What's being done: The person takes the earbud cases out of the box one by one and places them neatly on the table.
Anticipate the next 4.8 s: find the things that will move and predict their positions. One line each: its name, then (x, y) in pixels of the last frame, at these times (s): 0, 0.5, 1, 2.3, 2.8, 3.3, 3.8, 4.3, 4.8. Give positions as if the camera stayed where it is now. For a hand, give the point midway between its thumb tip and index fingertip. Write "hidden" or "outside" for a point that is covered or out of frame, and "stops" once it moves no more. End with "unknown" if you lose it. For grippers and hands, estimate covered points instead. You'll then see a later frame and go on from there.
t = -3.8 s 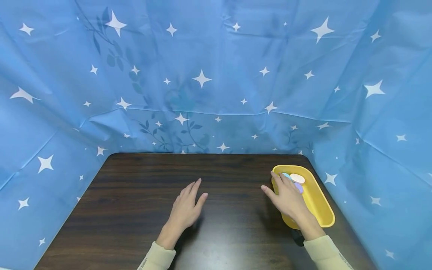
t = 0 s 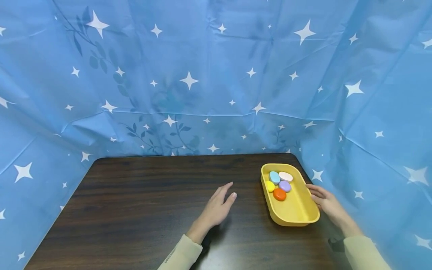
yellow plastic box: (290, 195) (290, 195) (290, 195) (290, 195) (290, 195) (289, 195) (287, 195) (284, 194) (277, 193)
orange earbud case: (279, 194) (279, 194) (279, 194) (279, 194) (279, 194) (279, 194) (279, 194) (273, 194) (268, 193)
left hand: (238, 188) (248, 189) (259, 189) (274, 194) (276, 195) (275, 195) (274, 195) (269, 193) (263, 192)
right hand: (312, 190) (311, 190) (312, 190) (311, 190) (311, 189) (310, 189) (309, 189) (305, 189) (299, 189)

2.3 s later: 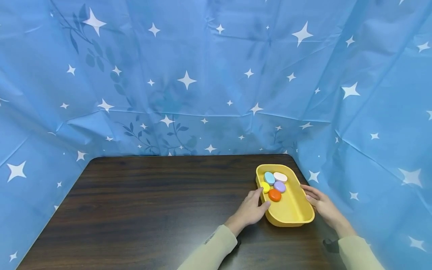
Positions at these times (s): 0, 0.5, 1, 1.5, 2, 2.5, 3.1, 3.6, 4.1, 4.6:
yellow plastic box: (285, 196) (285, 196) (285, 196) (284, 196) (280, 195) (274, 194) (270, 194) (267, 194) (261, 193) (256, 192)
orange earbud case: (275, 195) (275, 195) (275, 195) (275, 195) (270, 194) (265, 193) (262, 194) (258, 193) (253, 193) (248, 192)
left hand: (271, 195) (273, 196) (272, 196) (270, 196) (266, 194) (260, 192) (256, 191) (251, 191) (245, 190) (240, 190)
right hand: (307, 191) (308, 190) (307, 190) (305, 190) (302, 190) (296, 190) (291, 189) (287, 189) (282, 189) (277, 188)

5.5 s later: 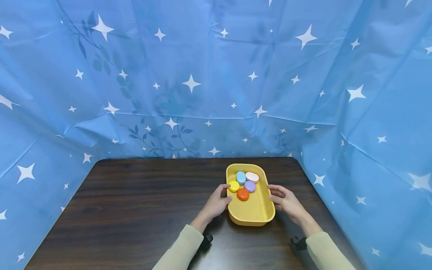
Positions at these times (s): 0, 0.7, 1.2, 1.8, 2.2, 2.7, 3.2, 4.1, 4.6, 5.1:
yellow plastic box: (250, 195) (242, 195) (236, 195) (230, 196) (225, 196) (218, 196) (211, 197) (199, 197) (193, 197) (189, 197)
orange earbud case: (243, 194) (235, 195) (230, 195) (224, 196) (220, 196) (213, 196) (207, 197) (197, 197) (191, 197) (187, 197)
left hand: (235, 192) (226, 192) (219, 193) (213, 194) (209, 194) (202, 195) (195, 196) (183, 196) (176, 196) (172, 196)
right hand: (272, 191) (264, 191) (258, 191) (251, 192) (247, 192) (240, 192) (233, 192) (222, 192) (216, 192) (212, 193)

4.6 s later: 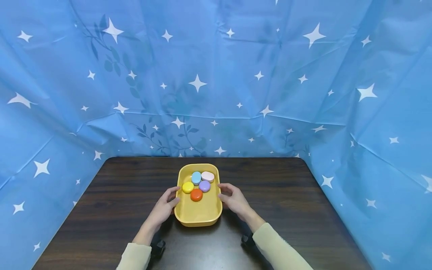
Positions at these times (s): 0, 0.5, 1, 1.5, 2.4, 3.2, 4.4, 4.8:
yellow plastic box: (198, 195) (194, 195) (190, 196) stops
orange earbud case: (196, 195) (193, 195) (189, 196) stops
left hand: (182, 194) (178, 194) (173, 194) stops
right hand: (221, 191) (217, 192) (212, 192) (210, 193) (210, 193) (210, 192) (189, 188) (184, 188)

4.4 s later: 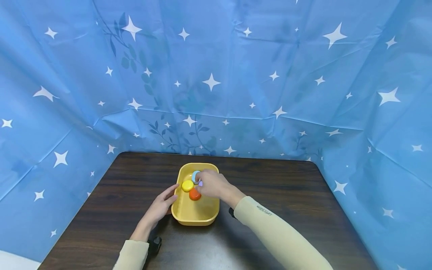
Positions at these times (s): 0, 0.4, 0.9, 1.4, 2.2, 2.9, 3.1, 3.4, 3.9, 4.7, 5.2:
orange earbud case: (195, 194) (195, 194) (195, 194) (194, 194) (193, 194) (192, 196) (191, 196) (188, 198) (186, 198) (187, 195) (189, 190)
right hand: (199, 186) (194, 186) (191, 190) (192, 194) (193, 194) (193, 195) (192, 195) (190, 198) (188, 200) (189, 196) (191, 191)

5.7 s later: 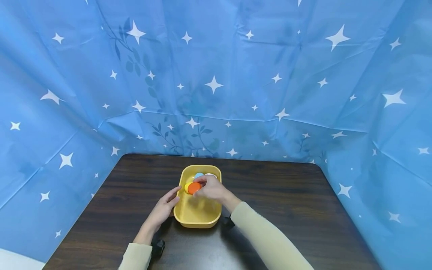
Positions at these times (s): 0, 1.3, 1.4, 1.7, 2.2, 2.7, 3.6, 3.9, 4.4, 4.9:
orange earbud case: (194, 188) (213, 186) (215, 186) (218, 187) (225, 184) (231, 182) (237, 182) (237, 184) stops
right hand: (196, 190) (215, 188) (216, 188) (220, 188) (227, 185) (233, 183) (240, 184) (239, 185) stops

